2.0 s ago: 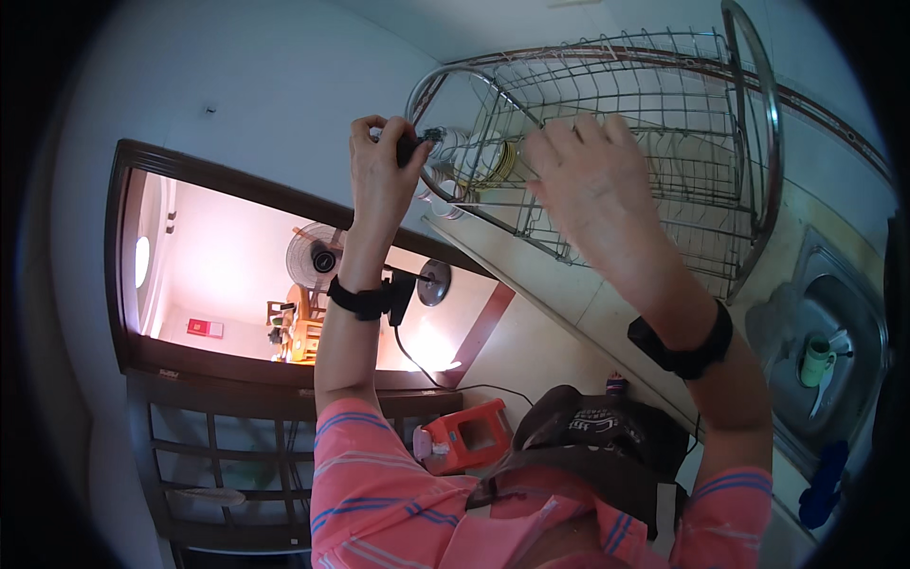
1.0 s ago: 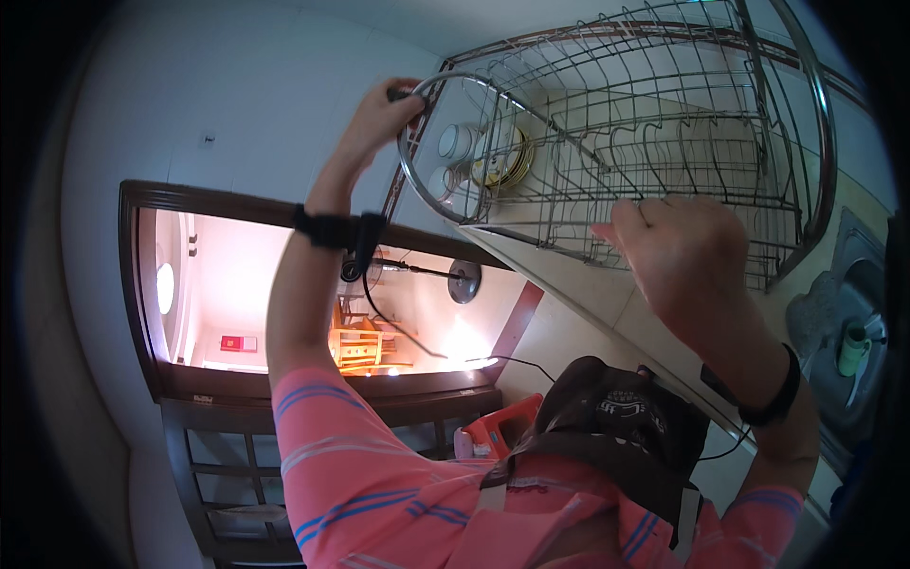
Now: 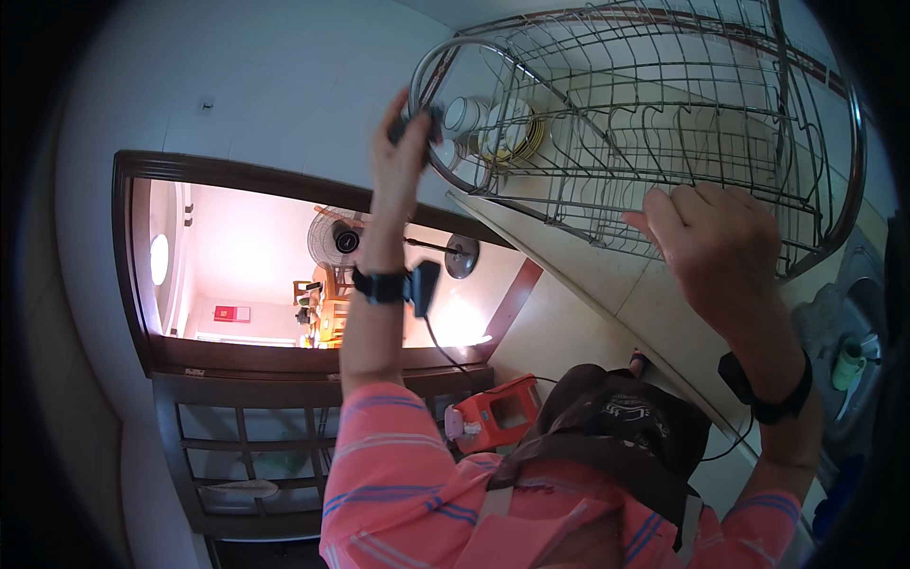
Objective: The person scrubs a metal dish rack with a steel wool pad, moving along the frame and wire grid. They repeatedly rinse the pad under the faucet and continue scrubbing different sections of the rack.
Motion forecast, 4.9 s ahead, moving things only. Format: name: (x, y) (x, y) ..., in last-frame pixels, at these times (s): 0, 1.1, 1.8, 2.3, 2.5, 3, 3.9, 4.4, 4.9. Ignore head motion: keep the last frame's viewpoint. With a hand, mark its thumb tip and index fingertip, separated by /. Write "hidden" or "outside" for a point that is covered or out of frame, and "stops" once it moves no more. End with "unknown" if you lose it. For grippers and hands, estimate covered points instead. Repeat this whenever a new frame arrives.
metal wire dish rack: (647, 135) (619, 122) (610, 136) (623, 143) (632, 136) (651, 137) (683, 187) (671, 222) (681, 198)
steel wool pad: (415, 127) (433, 76) (439, 82) (427, 114) (452, 217) (408, 226) (579, 136) (659, 231) (605, 181)
left hand: (432, 119)/(421, 94) (414, 46)/(444, 39) (427, 57)/(443, 84) (408, 97)/(429, 115) (427, 184)/(452, 190) (384, 229)/(382, 200) (591, 192)/(589, 133) (671, 308)/(646, 211) (705, 334)/(681, 200)
right hand: (642, 220)/(673, 225) (661, 212)/(699, 220) (691, 213)/(735, 216) (683, 218)/(728, 220) (688, 207)/(732, 209) (741, 189)/(761, 149) (735, 312)/(738, 282) (742, 307)/(732, 274) (780, 288)/(775, 248)

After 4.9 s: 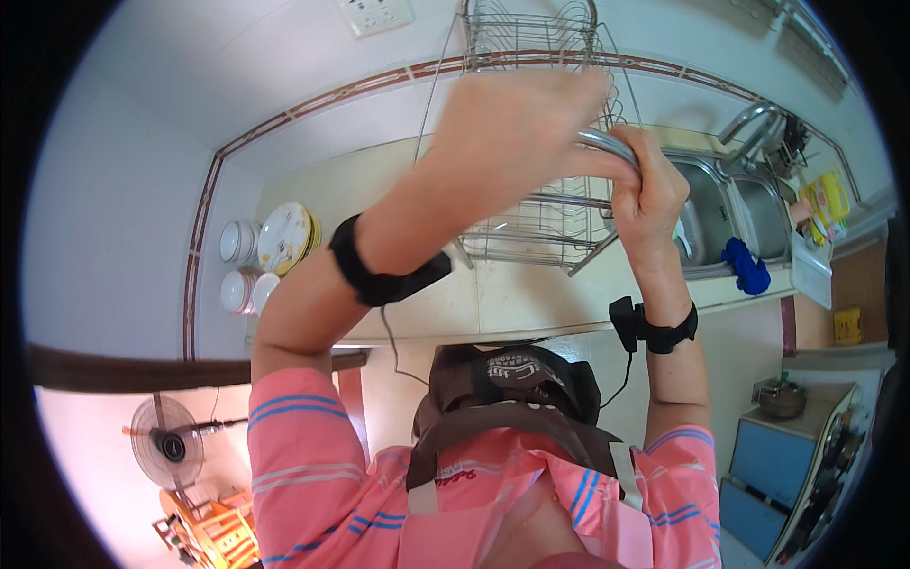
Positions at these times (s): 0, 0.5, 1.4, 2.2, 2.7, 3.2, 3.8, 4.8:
metal wire dish rack: (533, 156) (527, 148) (514, 158) (502, 167) (515, 162) (486, 155) (478, 156) (497, 129)
steel wool pad: (503, 147) (447, 147) (465, 141) (483, 155) (495, 164) (438, 211) hidden (522, 218)
left hand: (628, 181)/(576, 119) (491, 132)/(444, 129) (536, 138)/(474, 129) (581, 101)/(540, 93) (493, 99)/(474, 100) (416, 171)/(414, 177) (614, 92)/(599, 75) (523, 207)/(511, 195)
right hand: (624, 161)/(613, 137) (616, 153)/(602, 133) (616, 138)/(604, 126) (601, 126)/(593, 110) (612, 124)/(600, 109) (616, 119)/(604, 106) (581, 102)/(590, 83) (643, 46)/(646, 35)

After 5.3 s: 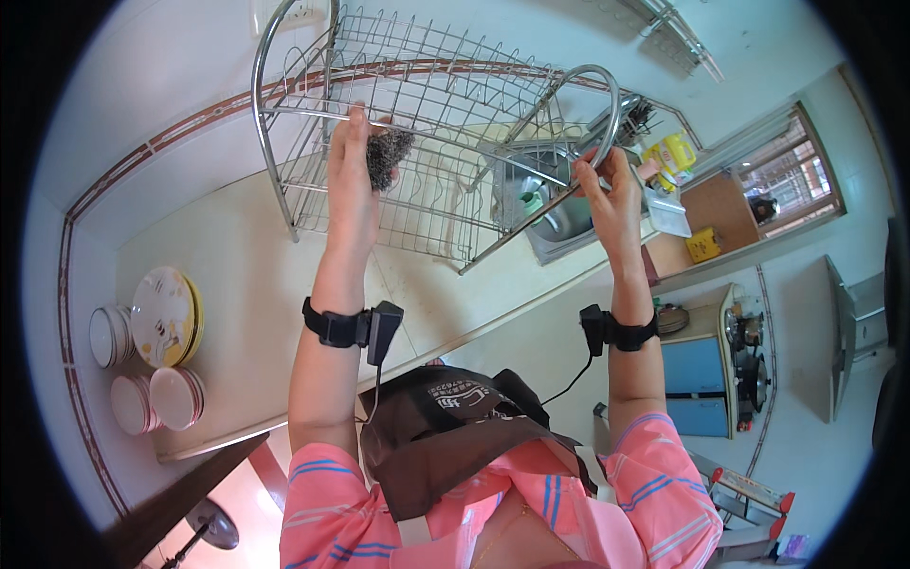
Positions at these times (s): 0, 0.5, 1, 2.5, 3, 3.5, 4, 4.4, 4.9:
metal wire dish rack: (427, 142) (455, 149) (448, 155) (455, 126) (459, 124) (444, 112) (433, 110) stops
steel wool pad: (385, 155) (469, 215) (458, 222) (624, 140) (564, 78) (550, 87) (553, 93) (600, 73) (592, 84)
left hand: (354, 117)/(370, 117) (466, 177)/(440, 172) (458, 210)/(440, 182) (459, 158)/(469, 159) (449, 168)/(454, 167) (436, 176)/(439, 178) (436, 183)/(442, 182) (434, 181)/(443, 175) (442, 179)/(452, 176)
right hand: (581, 160)/(585, 157) (625, 159)/(617, 166) (567, 245)/(579, 217) (629, 121)/(622, 114) (559, 64)/(568, 59) (538, 72)/(543, 74) (542, 73)/(551, 79) (594, 62)/(608, 61) (581, 62)/(588, 66)

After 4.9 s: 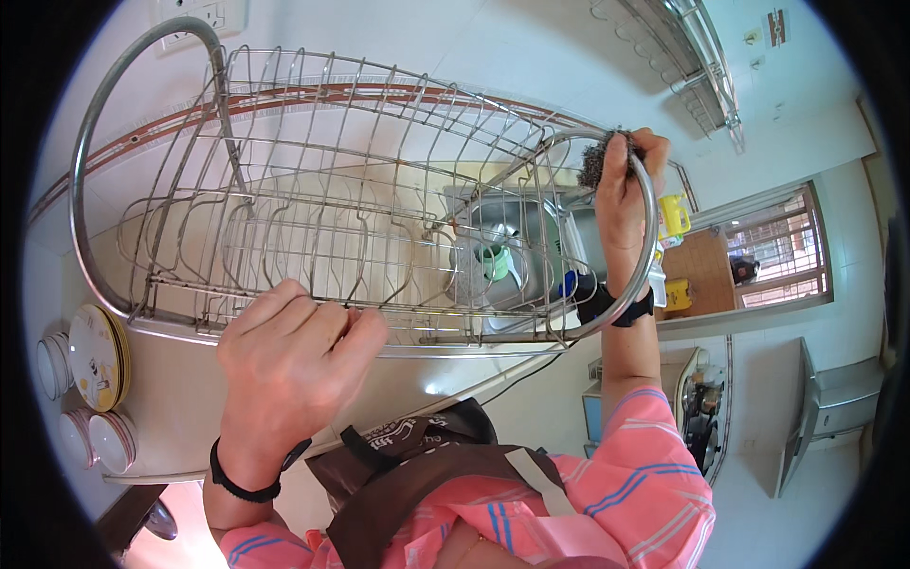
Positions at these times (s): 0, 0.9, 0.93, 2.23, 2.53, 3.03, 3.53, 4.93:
metal wire dish rack: (348, 206) (367, 214) (364, 213) (328, 193) (328, 188) (316, 185) (312, 182) (334, 181)
steel wool pad: (603, 161) (550, 157) (544, 155) (550, 164) (531, 137) (533, 123) (561, 133) (652, 202)
left hand: (343, 322)/(352, 330) (332, 337)/(342, 333) (329, 333)/(338, 326) (381, 281)/(372, 274) (377, 288)/(370, 282) (374, 277)/(372, 280) (371, 280)/(363, 299) (353, 275)/(354, 290)
right hand: (596, 127)/(604, 133) (554, 140)/(555, 141) (545, 138)/(548, 139) (556, 134)/(548, 133) (524, 108)/(528, 104) (545, 89)/(551, 96) (581, 101)/(584, 107) (626, 140)/(595, 125)

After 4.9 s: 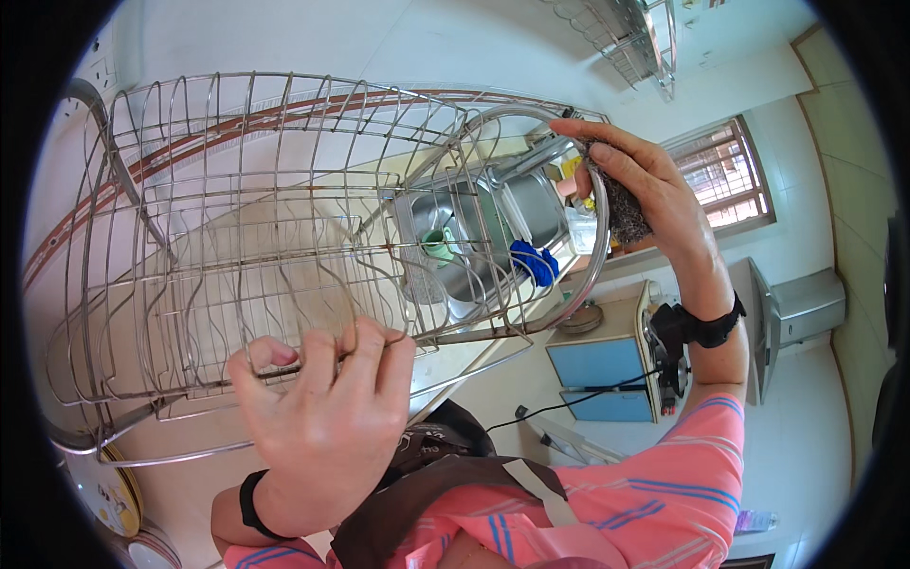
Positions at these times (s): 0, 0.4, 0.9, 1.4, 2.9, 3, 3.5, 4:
metal wire dish rack: (299, 249) (281, 248) (285, 237) (311, 254) (458, 225) (452, 218) (452, 211) (440, 230)
steel wool pad: (623, 203) (621, 217) (623, 223) (597, 259) (427, 99) (402, 125) (463, 112) (420, 101)
left hand: (349, 344)/(360, 362) (353, 346)/(361, 374) (358, 327)/(365, 346) (389, 318)/(369, 322) (464, 289)/(473, 253) (460, 291)/(466, 254) (461, 297)/(478, 266) (470, 280)/(476, 269)
right hand: (594, 145)/(556, 126) (587, 146)/(565, 171) (583, 159)/(564, 178) (589, 188)/(571, 210) (427, 113)/(424, 84) (408, 126)/(404, 100) (461, 119)/(463, 96) (405, 114)/(407, 102)

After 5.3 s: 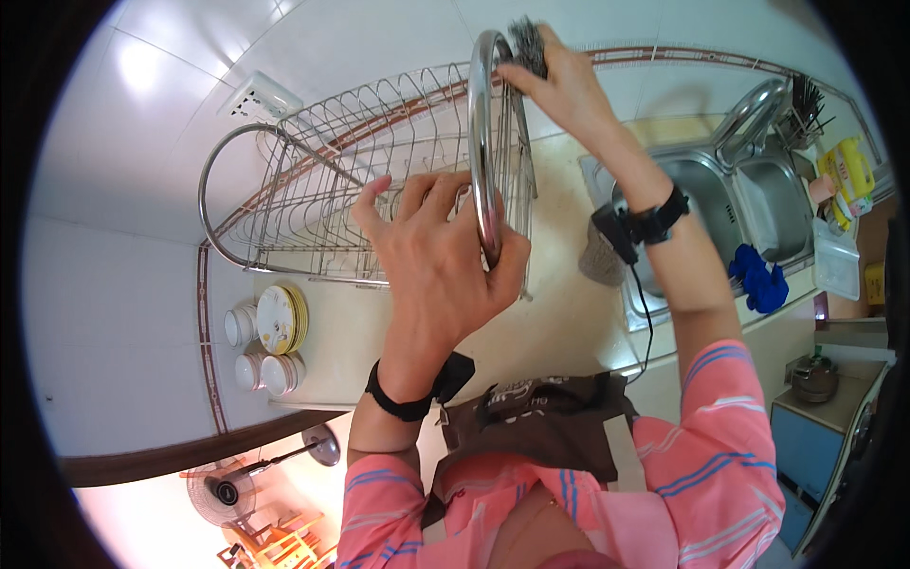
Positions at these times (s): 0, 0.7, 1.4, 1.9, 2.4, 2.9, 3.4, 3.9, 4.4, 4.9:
metal wire dish rack: (377, 178) (404, 164) (417, 161) (406, 162) (407, 161) (394, 155) (389, 157) (395, 155) (397, 161) (396, 168)
steel wool pad: (528, 48) (517, 31) (524, 104) (529, 127) (527, 89) (535, 111) (543, 108) (539, 91) (537, 135) (528, 134)
left hand: (497, 230)/(486, 224) (489, 229)/(484, 222) (479, 235)/(482, 228) (484, 226)/(482, 218) (490, 228)/(485, 213) (478, 223)/(480, 222) (495, 230)/(487, 212) (485, 225)/(484, 220) (489, 228)/(484, 212) (491, 213)/(483, 205)
right hand: (496, 63)/(518, 34) (496, 56)/(515, 37) (508, 118)/(527, 105) (508, 122)/(532, 111) (510, 115)/(533, 96) (509, 112)/(529, 100) (511, 116)/(523, 110) (512, 113)/(531, 101) (513, 138)/(514, 140) (505, 136)/(510, 133)

